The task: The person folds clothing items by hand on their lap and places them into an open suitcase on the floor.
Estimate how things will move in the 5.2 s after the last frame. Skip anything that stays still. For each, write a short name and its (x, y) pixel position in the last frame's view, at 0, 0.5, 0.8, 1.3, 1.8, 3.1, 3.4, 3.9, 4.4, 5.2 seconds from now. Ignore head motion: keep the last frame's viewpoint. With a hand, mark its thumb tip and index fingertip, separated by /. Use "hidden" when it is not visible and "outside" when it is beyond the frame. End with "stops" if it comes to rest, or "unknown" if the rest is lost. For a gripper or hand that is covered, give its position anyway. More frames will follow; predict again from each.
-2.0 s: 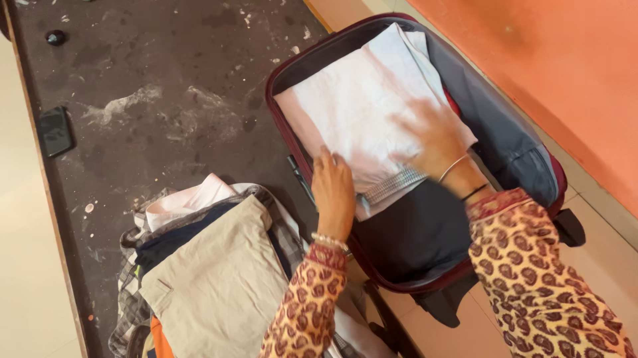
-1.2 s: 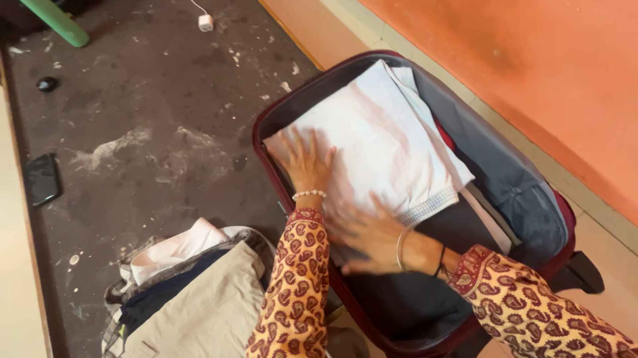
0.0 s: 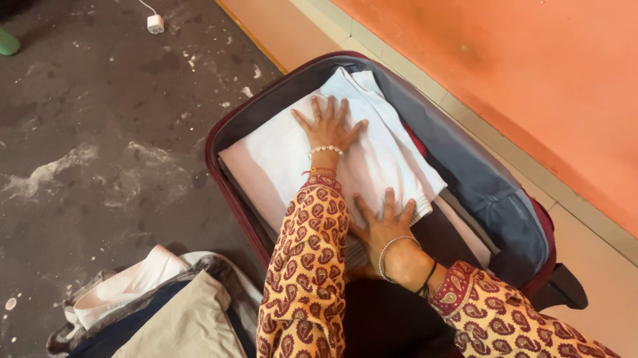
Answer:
folded white shorts: (334, 167) (337, 174) (337, 170) (337, 183) stops
left hand: (366, 122)/(344, 99) (293, 163)/(267, 139) (291, 171)/(263, 148) outside outside outside outside outside outside outside
right hand: (346, 282)/(341, 216) (332, 265)/(320, 214) (322, 299)/(301, 250) (323, 308)/(295, 258) (342, 295)/(308, 256) outside outside outside outside outside

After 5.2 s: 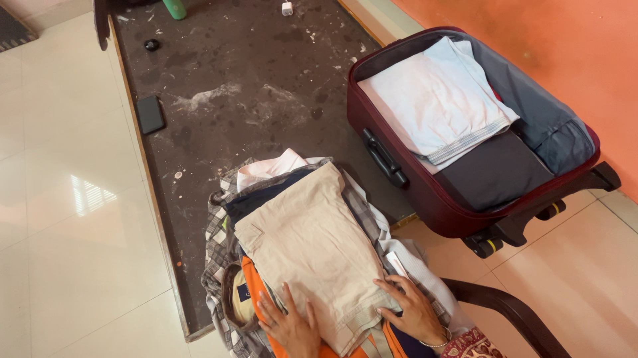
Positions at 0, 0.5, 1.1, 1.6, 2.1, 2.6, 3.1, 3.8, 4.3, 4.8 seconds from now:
left hand: (307, 300)/(283, 285) (307, 305)/(302, 292) (306, 305)/(303, 292) (307, 304)/(303, 294) (304, 303)/(300, 293) (303, 303)/(301, 292) (304, 303)/(299, 290) (297, 306)/(296, 289) stops
right hand: (379, 311)/(374, 279) (379, 310)/(375, 279) (379, 310)/(374, 279) (379, 310)/(374, 278) (379, 311)/(374, 279) (379, 310)/(374, 279) (379, 310)/(374, 278) (378, 309)/(374, 278) (378, 309)/(374, 278) (376, 309)/(389, 263)

